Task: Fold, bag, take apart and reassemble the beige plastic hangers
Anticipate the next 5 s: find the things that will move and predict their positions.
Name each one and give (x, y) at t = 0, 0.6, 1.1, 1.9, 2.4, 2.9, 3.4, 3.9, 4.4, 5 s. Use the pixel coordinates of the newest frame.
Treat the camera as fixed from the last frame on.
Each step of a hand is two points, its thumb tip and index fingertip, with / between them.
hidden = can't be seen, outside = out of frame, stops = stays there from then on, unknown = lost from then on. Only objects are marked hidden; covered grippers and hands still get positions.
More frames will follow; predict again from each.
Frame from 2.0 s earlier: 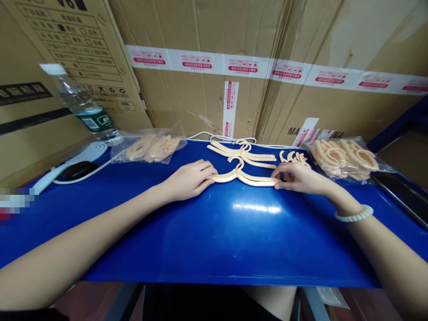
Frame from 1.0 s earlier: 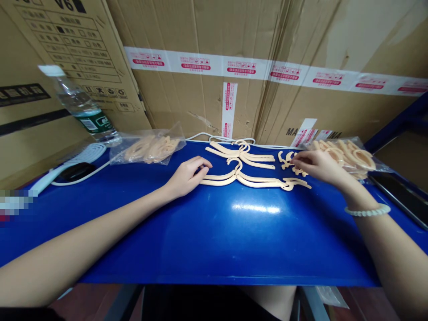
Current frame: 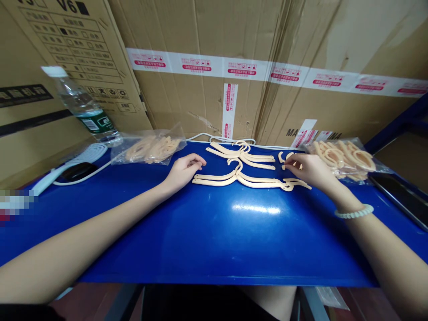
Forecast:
beige plastic hanger: (241, 157) (241, 157) (241, 157) (241, 156) (243, 153) (248, 140) (232, 152) stops
small beige hanger end piece: hidden hidden hidden hidden hidden hidden hidden (293, 158) (294, 154) (286, 139)
left hand: (203, 162)/(205, 164) (205, 165)/(206, 166) (206, 165)/(206, 166) (206, 165)/(208, 167) (206, 166)/(209, 168) (203, 162)/(207, 157) (211, 168)/(218, 164) stops
right hand: (287, 165)/(286, 167) (283, 167)/(279, 167) (278, 168)/(267, 168) (272, 170)/(267, 169) (273, 170)/(275, 170) (281, 157)/(289, 159) (280, 161)/(283, 156) (292, 165)/(284, 164) (295, 151)/(291, 151) (285, 154)/(290, 152)

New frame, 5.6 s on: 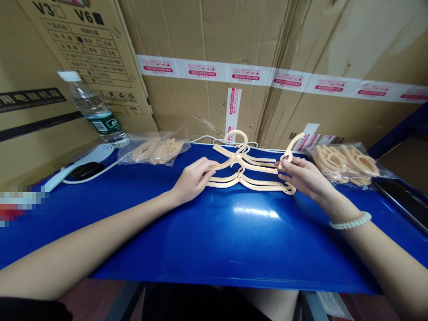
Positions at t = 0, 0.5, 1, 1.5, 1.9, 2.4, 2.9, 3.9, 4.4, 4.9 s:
beige plastic hanger: (237, 158) (237, 158) (238, 158) (238, 167) (238, 165) (238, 163) (237, 158) (238, 186) (239, 182) (239, 182)
small beige hanger end piece: (291, 147) (287, 159) (287, 158) (287, 159) (290, 157) (295, 154) (299, 152) (300, 192) (299, 188) (299, 187)
left hand: (213, 170)/(220, 167) (213, 170)/(220, 167) (214, 171)/(220, 168) (213, 171)/(219, 170) (213, 171)/(219, 169) (214, 172)/(220, 170) (217, 173)/(220, 167) (213, 188)/(209, 190) (214, 184)/(210, 185) (219, 184)/(216, 183)
right hand: (281, 162)/(281, 164) (275, 165)/(281, 167) (278, 168)/(281, 170) (276, 171)/(282, 171) (274, 167)/(281, 168) (276, 163)/(285, 166) (280, 161)/(285, 158) (293, 194)/(297, 192) (292, 188)/(301, 187) (291, 187)/(301, 187)

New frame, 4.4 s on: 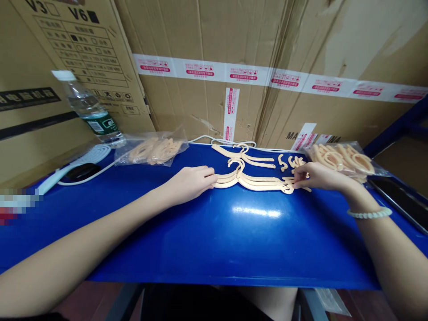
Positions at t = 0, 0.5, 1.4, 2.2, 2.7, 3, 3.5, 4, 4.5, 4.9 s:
left hand: (213, 184)/(209, 185) (218, 184)/(215, 183) (215, 180)/(215, 182) (214, 174)/(210, 181) (212, 175)/(211, 179) (213, 176)/(210, 181) stops
right hand: (290, 187)/(299, 186) (289, 185)/(299, 185) (288, 170)/(292, 175) (291, 164)/(292, 168) (291, 165)/(293, 169) (291, 166)/(294, 171) (301, 162)/(302, 167) (308, 174)/(302, 167) (299, 171)/(295, 168) (285, 169)/(279, 165)

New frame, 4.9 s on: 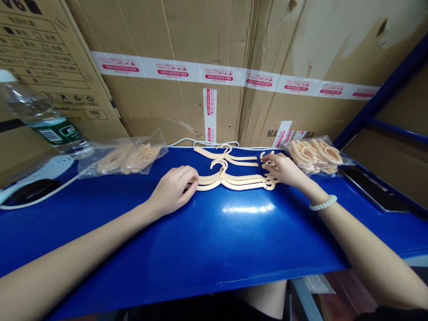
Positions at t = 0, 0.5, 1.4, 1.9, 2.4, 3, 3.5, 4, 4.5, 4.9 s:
beige plastic hanger: (225, 156) (225, 158) (211, 159) (218, 164) (218, 164) (213, 161) (212, 162) (213, 163) (215, 169) (217, 172)
small beige hanger end piece: (262, 158) (262, 158) (262, 158) (262, 158) (264, 160) (269, 146) (264, 137) (277, 155) (268, 155) (266, 155)
left hand: (196, 181)/(197, 183) (196, 181)/(197, 183) (194, 175)/(200, 166) (197, 179)/(204, 176) (198, 178)/(204, 175) (195, 175)/(201, 173) (195, 175)/(200, 173) (195, 176)/(200, 174) (196, 178)/(202, 176) (197, 178)/(203, 177)
right hand: (267, 165)/(261, 161) (254, 169)/(256, 171) (252, 172)/(261, 168) (271, 164)/(268, 161) (263, 167)/(259, 169) (276, 143)/(276, 145) (266, 153)/(271, 151) (260, 163)/(264, 163) (259, 168)/(262, 169) (253, 172)/(261, 169)

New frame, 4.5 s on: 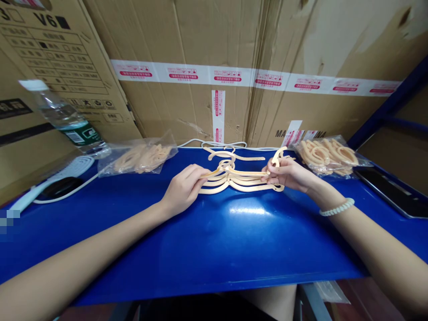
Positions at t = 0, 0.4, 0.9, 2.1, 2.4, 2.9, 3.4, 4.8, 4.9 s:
beige plastic hanger: (224, 169) (226, 172) (223, 161) (226, 190) (228, 187) (228, 185) stops
small beige hanger end piece: (278, 155) (275, 155) (281, 152) (288, 186) stops
left hand: (205, 178)/(211, 176) (206, 178)/(211, 177) (206, 177)/(212, 174) (201, 193)/(200, 197) (203, 188)/(201, 192) (204, 190)/(201, 190) (208, 188)/(206, 190) (220, 206)/(217, 208) (221, 207)/(217, 208)
right hand: (268, 169)/(271, 170) (262, 173)/(270, 170) (263, 168)/(271, 167) (288, 188)/(290, 186) (286, 187)/(290, 185) (284, 185)/(288, 181) (284, 184)/(290, 182) (276, 161)/(273, 161) (274, 163)/(269, 162)

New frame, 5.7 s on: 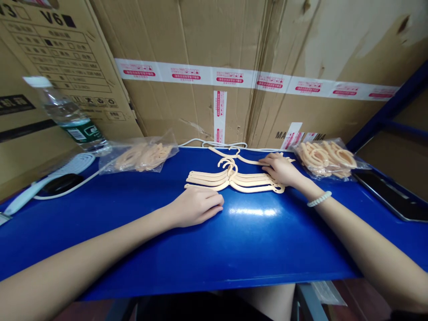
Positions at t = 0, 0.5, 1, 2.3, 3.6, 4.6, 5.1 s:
beige plastic hanger: (235, 156) (237, 155) (237, 139) (230, 166) (224, 162) (227, 168) (227, 169)
small beige hanger end piece: hidden hidden hidden hidden (282, 147) (271, 157) (271, 157)
left hand: (222, 205)/(219, 208) (222, 205)/(219, 208) (208, 183)/(212, 174) (208, 181)/(213, 177) (204, 177)/(209, 173) stops
right hand: (263, 166)/(258, 163) (265, 162)/(267, 165) (276, 156)/(282, 156) unknown

